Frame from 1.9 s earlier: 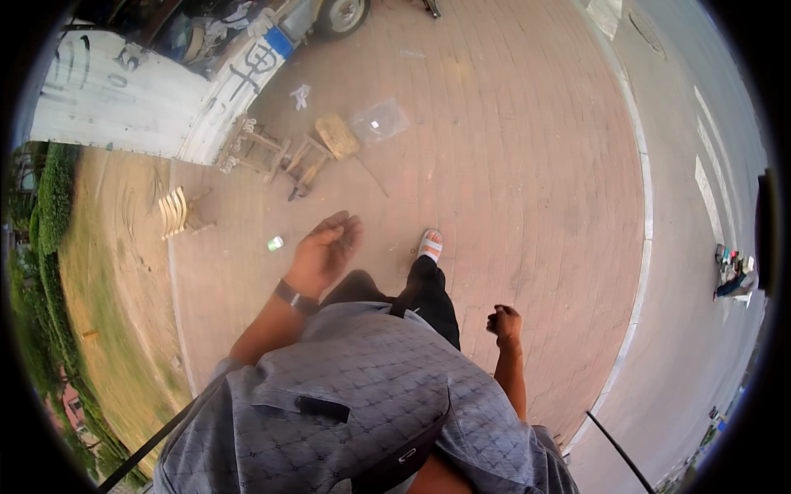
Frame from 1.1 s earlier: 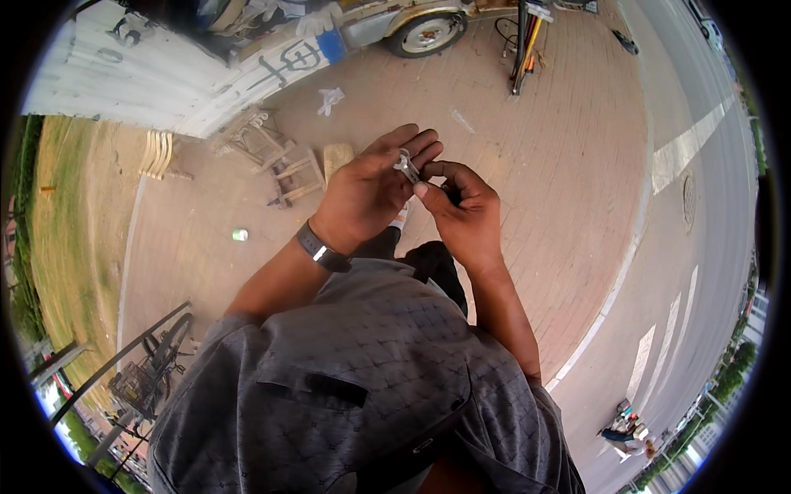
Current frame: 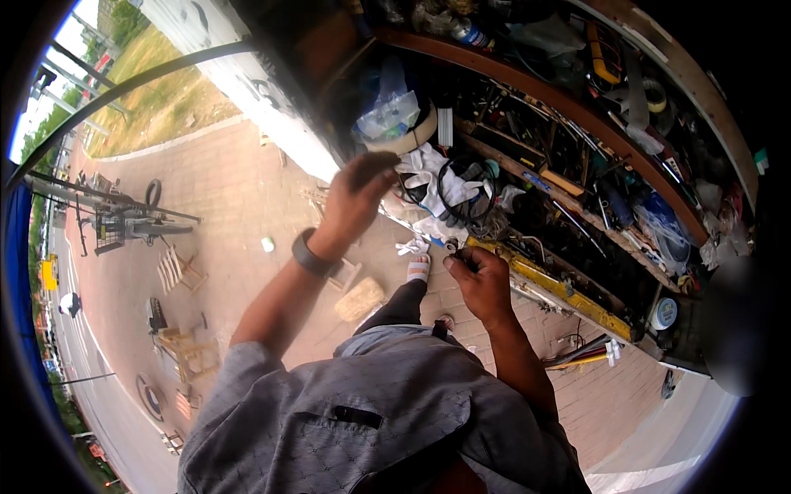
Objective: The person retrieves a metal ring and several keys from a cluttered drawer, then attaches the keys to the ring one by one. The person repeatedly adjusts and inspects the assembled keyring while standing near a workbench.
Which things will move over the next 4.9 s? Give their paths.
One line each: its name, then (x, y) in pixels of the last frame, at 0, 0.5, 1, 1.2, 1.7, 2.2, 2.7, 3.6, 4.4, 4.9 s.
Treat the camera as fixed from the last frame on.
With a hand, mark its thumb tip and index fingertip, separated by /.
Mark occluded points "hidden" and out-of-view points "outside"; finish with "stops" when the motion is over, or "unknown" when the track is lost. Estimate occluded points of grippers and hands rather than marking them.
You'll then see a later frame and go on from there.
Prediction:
small silver keys: (452, 246) (444, 169) (384, 42) (341, 21) hidden hidden hidden hidden (683, 320) (681, 329)
left hand: (389, 171)/(393, 157) (342, 8)/(346, 3) (311, 12)/(320, 8) outside (318, 29)/(326, 24) (480, 210)/(492, 200) (553, 300)/(558, 297) (650, 304)/(644, 299) (746, 235)/(744, 227) (757, 235)/(754, 237)
right hand: (447, 260)/(452, 265) (442, 179)/(446, 190) (384, 49)/(389, 54) (342, 26)/(349, 25) (388, 79)/(385, 82) (487, 197)/(481, 194) (558, 285)/(549, 279) (640, 314)/(654, 304) (680, 325)/(686, 315) (679, 335)/(681, 327)

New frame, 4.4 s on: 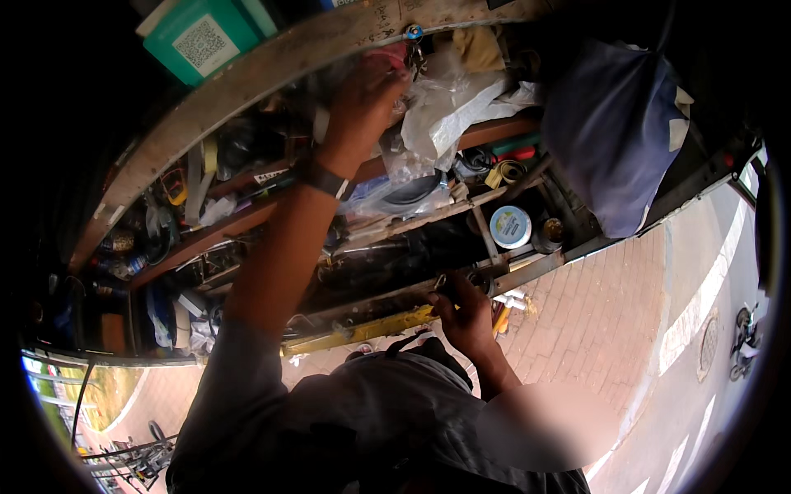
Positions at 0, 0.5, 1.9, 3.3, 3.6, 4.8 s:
small silver keys: (440, 284) (463, 286) (259, 457) outside hidden hidden
brass split ring: hidden hidden (251, 452) outside outside outside
bunch of keys with black fob: (415, 57) (433, 74) (261, 459) outside outside outside
left hand: (404, 80)/(401, 73) (417, 44)/(431, 50) (248, 457)/(254, 448) outside outside outside
right hand: (436, 297)/(443, 272) (459, 299)/(464, 282) (251, 451)/(254, 454) outside outside outside

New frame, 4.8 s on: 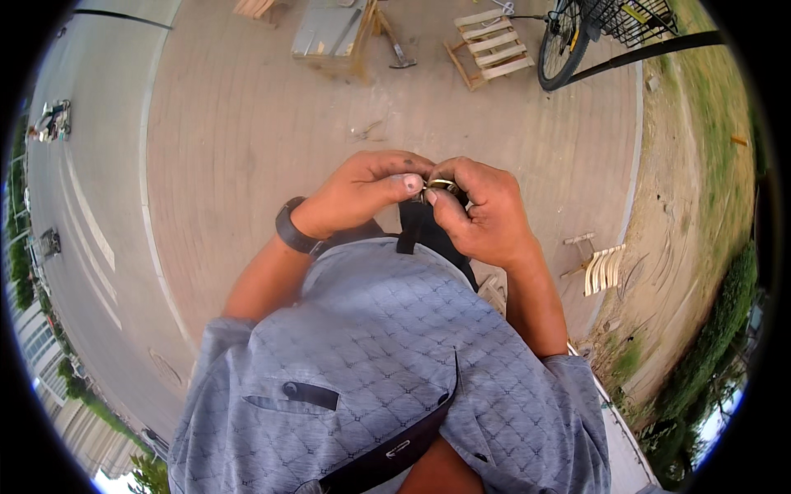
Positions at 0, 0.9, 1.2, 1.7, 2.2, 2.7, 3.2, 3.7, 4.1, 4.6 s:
brass split ring: (441, 185) outside outside outside outside outside outside outside outside outside
bunch of keys with black fob: (423, 191) outside outside outside outside outside outside outside outside outside
left hand: (416, 184)/(436, 174) outside outside outside outside outside outside outside outside outside
right hand: (433, 193)/(436, 183) outside outside outside outside outside outside outside outside outside

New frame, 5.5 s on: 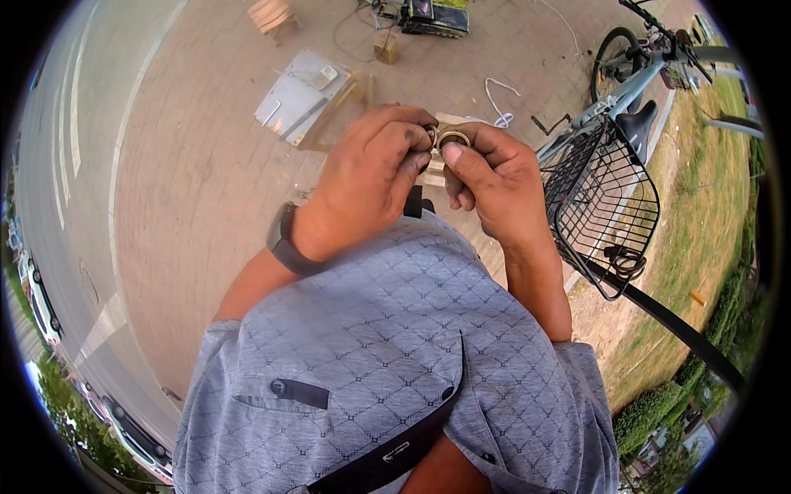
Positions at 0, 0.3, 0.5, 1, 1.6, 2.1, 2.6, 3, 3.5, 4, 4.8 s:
brass split ring: (454, 141) (446, 143) (443, 143) (439, 140) (431, 151) (424, 154) (424, 142) (430, 138) (438, 138) (449, 131) (460, 128)
bunch of keys with black fob: (431, 140) (428, 137) (425, 137) (419, 146) (409, 148) (402, 144) (404, 136) (413, 136) (428, 143) (430, 117) (434, 122)
left hand: (414, 154)/(422, 144) (411, 155)/(418, 145) (410, 157)/(417, 147) (409, 157)/(412, 145) (400, 163)/(405, 152) (396, 160)/(400, 146) (395, 154)/(404, 138) (402, 153)/(407, 141) (415, 163)/(417, 151) (422, 147)/(421, 129) (426, 153)/(429, 140)
right hand: (447, 148)/(436, 144) (438, 147)/(429, 142) (438, 146)/(428, 140) (434, 145)/(423, 136) (425, 156)/(416, 146) (419, 160)/(412, 152) (421, 145)/(409, 145) (426, 137)/(414, 138) (445, 133)/(432, 143) (447, 139)/(448, 131) (456, 130)/(453, 131)

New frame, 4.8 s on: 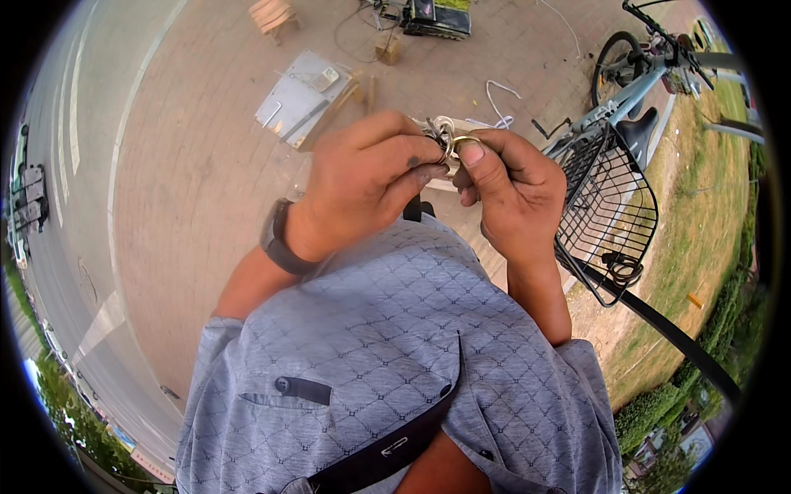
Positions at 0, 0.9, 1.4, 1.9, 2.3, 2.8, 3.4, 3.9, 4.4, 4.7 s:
small silver keys: hidden hidden (414, 176) (387, 147) (399, 147) hidden hidden hidden hidden hidden
brass split ring: (466, 146) (451, 164) (406, 151) (372, 119) (385, 123) (410, 127) (442, 135) (430, 146) (441, 154) (446, 146)
bunch of keys with black fob: (440, 140) (433, 152) (422, 166) (406, 145) (412, 141) (408, 132) (423, 146) (418, 133) (424, 148) (424, 145)
left hand: (431, 170)/(435, 158) (432, 184)/(426, 178) (373, 146)/(396, 143) (353, 107)/(381, 107) (362, 117)/(390, 110) (385, 130)/(392, 123) (409, 164)/(407, 154) (406, 159)/(404, 151) (410, 176)/(408, 163) (411, 175)/(412, 163)
right hand: (462, 148)/(459, 148) (451, 172)/(459, 157) (440, 159)/(431, 130) (423, 140)/(417, 123) (428, 141)/(427, 139) (440, 142)/(448, 125) (442, 144)/(453, 156) (440, 153)/(451, 145) (436, 159)/(453, 156) (439, 153)/(450, 165)

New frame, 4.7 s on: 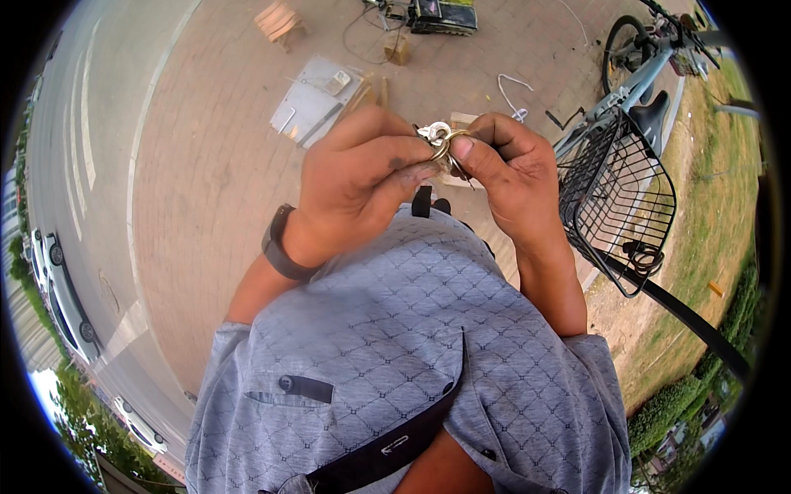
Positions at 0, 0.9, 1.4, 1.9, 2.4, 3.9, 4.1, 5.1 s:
brass split ring: (459, 140) (464, 129) (472, 117) (467, 128) (452, 140) (472, 121) (478, 129) (477, 129)
bunch of keys with black fob: (436, 140) (441, 139) (438, 134) (439, 152) (446, 156) (447, 124) (444, 128) (445, 143)
left hand: (425, 170)/(426, 158) (425, 174)/(425, 150) (437, 158)/(444, 117) (422, 141)/(421, 117) (430, 164)/(424, 139) (437, 139)/(436, 90) (449, 149)/(441, 93) (429, 132)/(437, 122)
right hand: (452, 146)/(464, 158) (464, 135)/(466, 143) (481, 117)/(467, 120) (475, 126)/(467, 121) (461, 141)/(455, 139) (473, 130)/(470, 117) (482, 130)/(475, 116) (474, 133)/(469, 122)

